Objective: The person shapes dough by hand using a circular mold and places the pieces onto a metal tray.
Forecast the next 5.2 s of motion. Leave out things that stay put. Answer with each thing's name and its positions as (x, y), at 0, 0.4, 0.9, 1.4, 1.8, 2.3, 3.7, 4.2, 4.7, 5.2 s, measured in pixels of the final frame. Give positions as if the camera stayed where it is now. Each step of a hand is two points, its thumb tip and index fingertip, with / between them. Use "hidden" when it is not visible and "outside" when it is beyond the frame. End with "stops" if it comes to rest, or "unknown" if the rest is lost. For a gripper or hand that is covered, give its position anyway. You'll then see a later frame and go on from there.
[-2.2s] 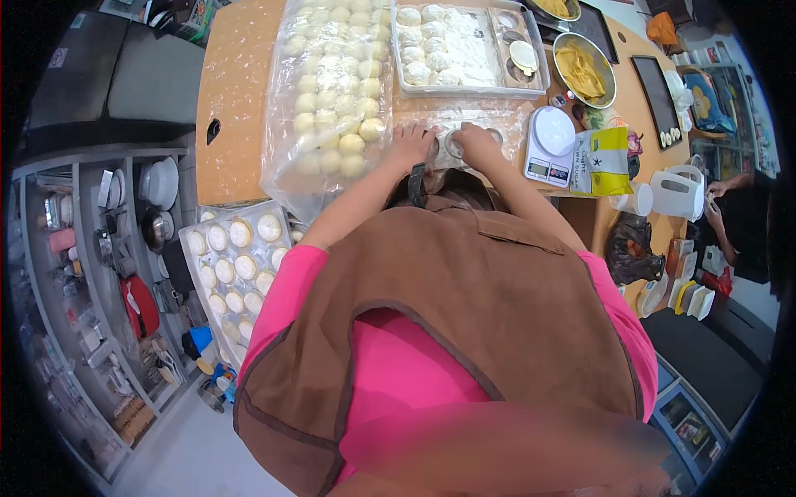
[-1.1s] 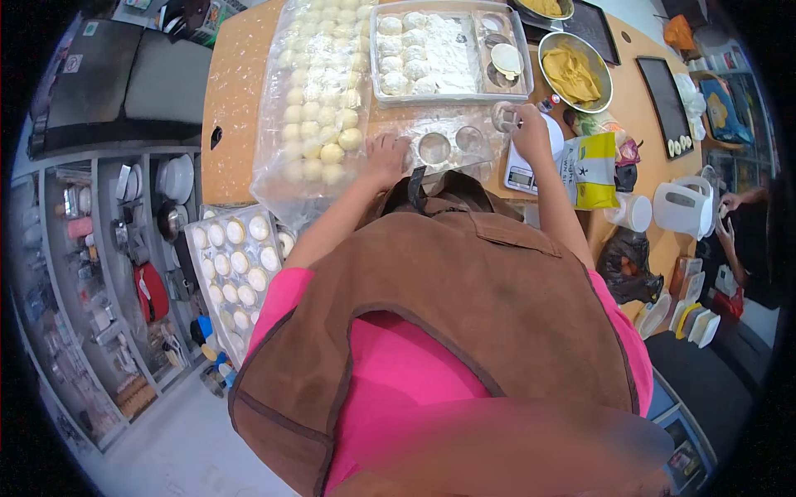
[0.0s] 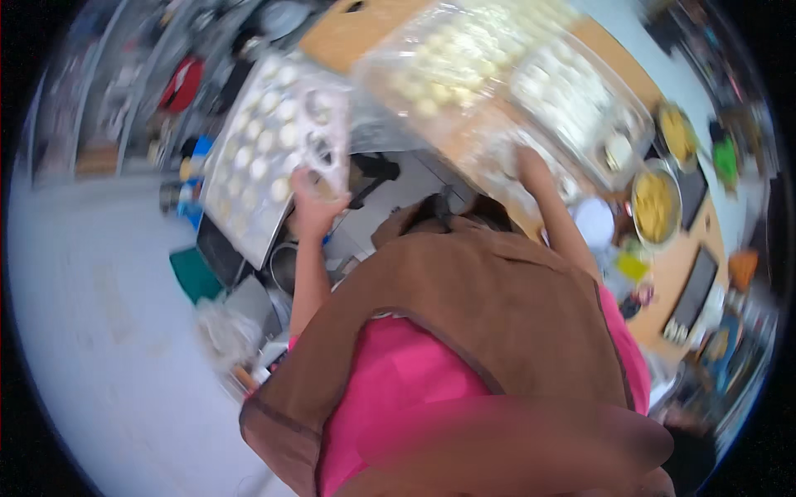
three-hole rectangular mold plate: (323, 143) (264, 173) (230, 250) (249, 284) (248, 282) (240, 282) (502, 167) (514, 160) stops
round floured dough piece: (507, 159) (512, 158) (254, 145) (235, 145) (238, 147) (231, 145) stops
round floured dough piece: (550, 114) (550, 114) (550, 114) (550, 114) (550, 114) (550, 114) (550, 114) (563, 117) (582, 126) (540, 163)
left hand: (344, 196)/(303, 170) (292, 223)/(260, 205) (262, 270)/(236, 268) (278, 299)/(258, 302) (276, 296)/(255, 298) (271, 297)/(249, 298) (457, 180)/(477, 143) (462, 178)/(486, 145) (475, 164)/(507, 141) (478, 162)/(510, 139)
right hand: (517, 157)/(514, 148) (513, 158)/(517, 148) (255, 134)/(256, 132) (233, 142)/(234, 138) (240, 144)/(240, 132) (238, 165)/(229, 142) (557, 116)/(566, 117) (560, 120)/(565, 106) (583, 130)/(586, 117) (541, 172)/(546, 161)

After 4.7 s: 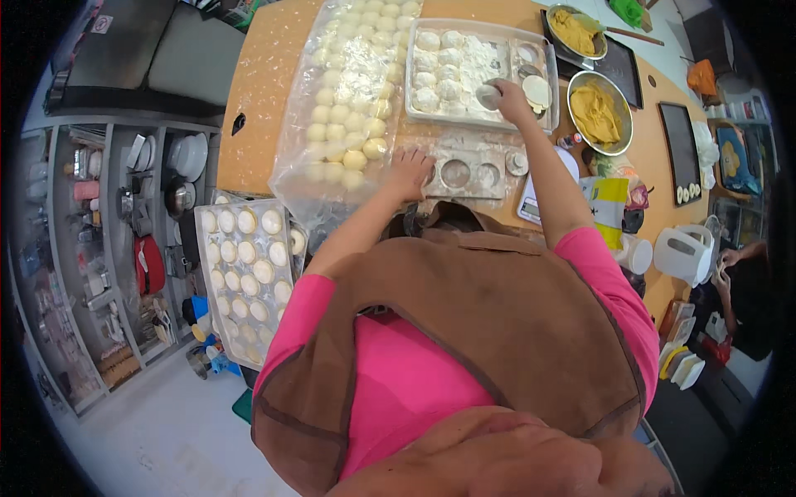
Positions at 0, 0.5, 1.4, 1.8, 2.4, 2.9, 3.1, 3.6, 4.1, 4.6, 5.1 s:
small round clear dough press: (517, 163) (517, 163) (452, 171) (452, 170) (466, 170) (454, 170) (451, 170) (454, 169) (463, 167) (453, 172) (461, 161)
round floured dough piece: (489, 96) (476, 155) hidden hidden (453, 170) stops
left hand: (424, 194)/(435, 155) (425, 190)/(437, 152) (428, 187)/(444, 149) (430, 184)/(444, 148) stops
right hand: (492, 96)/(487, 82) (482, 160)/(480, 147) (467, 170)/(460, 165) (465, 170)/(459, 165) (475, 164)/(468, 158) (464, 167)/(459, 164) (461, 168)/(457, 166) (463, 169)/(456, 163) (474, 164)/(466, 157) (462, 170)/(458, 166) (469, 163)/(463, 155)

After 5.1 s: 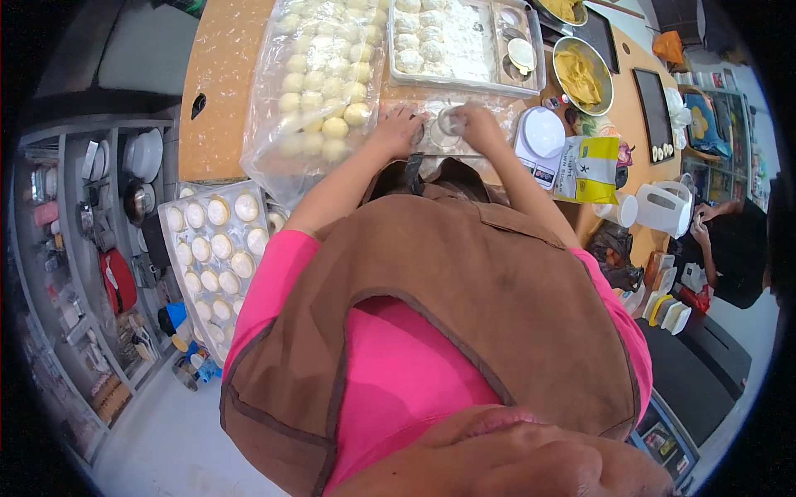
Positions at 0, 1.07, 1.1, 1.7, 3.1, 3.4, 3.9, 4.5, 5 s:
three-hole rectangular mold plate: (443, 133) (443, 133) (443, 133) (443, 133) (446, 121) (377, 120) (304, 242) (284, 309) (284, 393)
small round clear dough press: (451, 122) (443, 131) (443, 129) (445, 129) (516, 115) (499, 117) stops
round floured dough piece: (442, 137) (442, 137) (442, 137) (442, 137) (442, 137) (442, 137) (440, 125) (434, 126) (281, 312)
left hand: (416, 143)/(428, 110) (414, 142)/(430, 109) (413, 142)/(429, 109) (418, 135)/(429, 109) (410, 153)/(409, 110) (384, 173)/(344, 142) (350, 261)/(298, 269) (329, 317)/(289, 327) (320, 382)/(299, 402)
right hand: (460, 123)/(453, 116) (453, 130)/(444, 126) (452, 129)/(443, 125) (458, 128)/(448, 123) (518, 119)/(518, 106) (468, 134)/(458, 108) (450, 120)/(439, 105) (430, 119)/(437, 112) (280, 311)/(271, 303)

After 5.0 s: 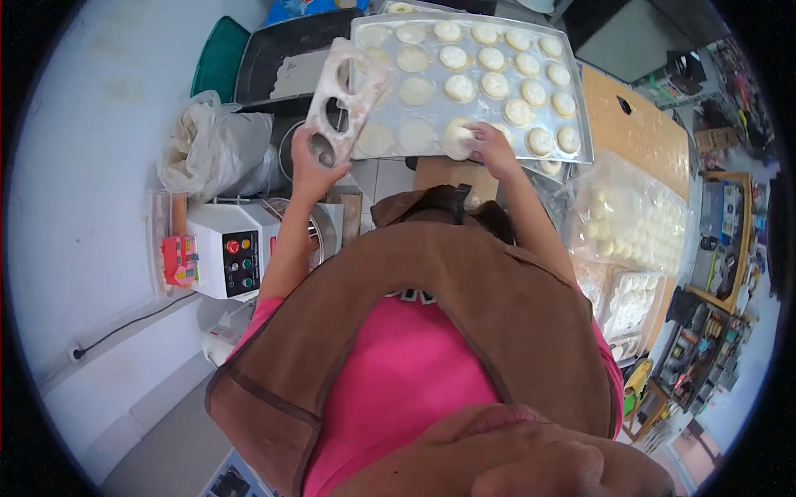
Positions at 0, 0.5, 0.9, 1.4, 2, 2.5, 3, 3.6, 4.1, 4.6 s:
three-hole rectangular mold plate: (341, 109) (282, 155) (286, 149) (291, 148) (376, 118) (596, 265) (575, 309) (584, 308) stops
round floured dough piece: (460, 137) (417, 133) (419, 134) (430, 122) stops
round floured dough piece: (623, 295) (623, 295) (623, 295) (623, 295) (623, 295) (623, 295) (623, 295) (612, 298) (618, 316) (586, 303)
left hand: (346, 163)/(315, 126) (308, 198)/(270, 178) (309, 191)/(273, 170) (310, 192)/(274, 167) (362, 164)/(345, 118) (546, 243)/(583, 224) (551, 279)/(574, 279) (547, 275)/(573, 280) (556, 280)/(581, 283) (562, 280)/(585, 286)
right hand: (465, 137)/(466, 125) (414, 127)/(415, 118) (422, 129)/(423, 114) (410, 165)/(411, 126) (480, 154)/(488, 130) (578, 340)/(587, 336) (616, 294)/(616, 296) (606, 301)/(616, 293) (614, 318)/(622, 311) (574, 308)/(582, 302)

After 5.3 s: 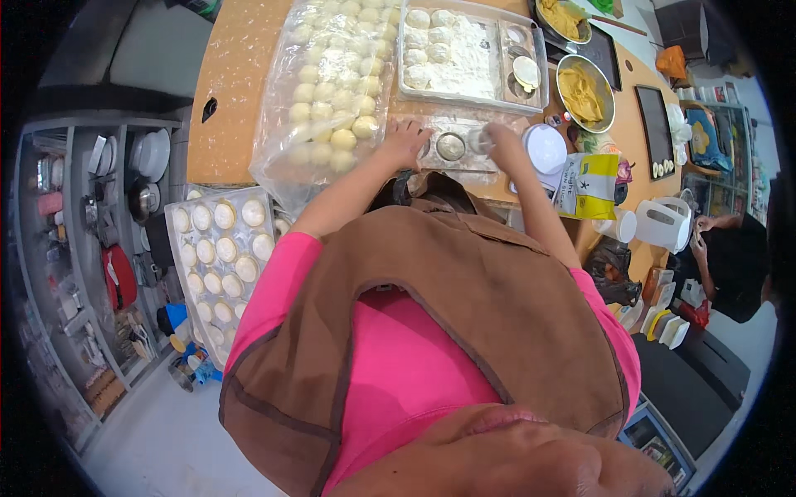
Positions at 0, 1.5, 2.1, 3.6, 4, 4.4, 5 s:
small round clear dough press: (483, 139) (450, 148) (451, 149) (455, 148) (469, 143) (454, 148) (451, 148)
right hand: (493, 140)/(489, 129) (461, 147)/(454, 143) (460, 148)/(451, 143) (462, 147)/(456, 142) (475, 142)/(470, 132) (465, 147)/(456, 141) (459, 146)/(452, 141)

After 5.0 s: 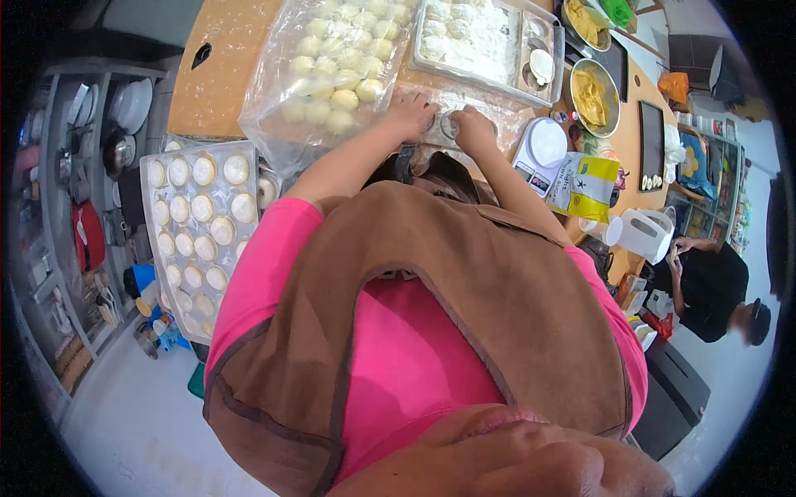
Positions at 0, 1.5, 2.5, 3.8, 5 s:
small round clear dough press: (453, 124) (453, 125) (455, 125) (451, 123) (545, 120)
right hand: (461, 123)/(454, 117) (461, 123)/(453, 118) (466, 124)/(457, 117) (464, 125)/(453, 119) (542, 122)/(548, 110)

